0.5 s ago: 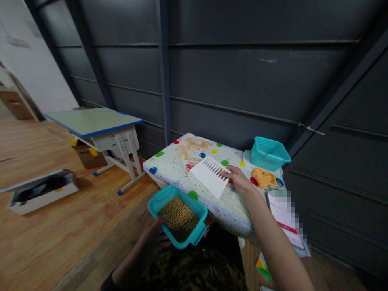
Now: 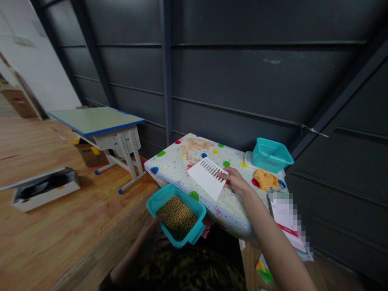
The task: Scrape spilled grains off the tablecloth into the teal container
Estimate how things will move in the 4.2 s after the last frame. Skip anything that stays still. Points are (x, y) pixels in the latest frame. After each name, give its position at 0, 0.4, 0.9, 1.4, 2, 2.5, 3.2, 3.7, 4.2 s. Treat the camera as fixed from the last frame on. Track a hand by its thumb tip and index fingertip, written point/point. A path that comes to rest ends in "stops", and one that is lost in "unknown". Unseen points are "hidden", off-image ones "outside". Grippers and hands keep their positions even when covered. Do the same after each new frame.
teal container of grains: (176, 216) (171, 212) (170, 211) stops
white slotted plastic scraper: (209, 176) (205, 177) (203, 180) (202, 184) (210, 173) (206, 174) (205, 174) (205, 175) (202, 178)
left hand: (167, 212)/(167, 217) (162, 211)/(160, 215) (160, 211)/(160, 215) stops

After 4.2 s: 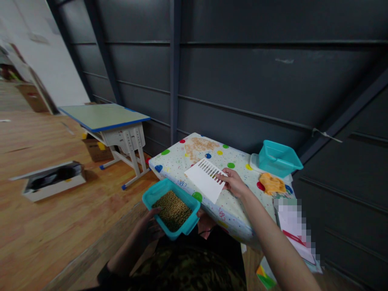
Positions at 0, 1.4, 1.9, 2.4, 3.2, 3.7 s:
white slotted plastic scraper: (206, 179) (202, 182) (198, 184) (207, 177) (221, 175) (228, 167)
right hand: (213, 177)/(220, 176) (210, 177)/(216, 178) (207, 180)/(213, 180) (215, 173)/(221, 175) (228, 172)/(233, 171) (236, 164)/(241, 168)

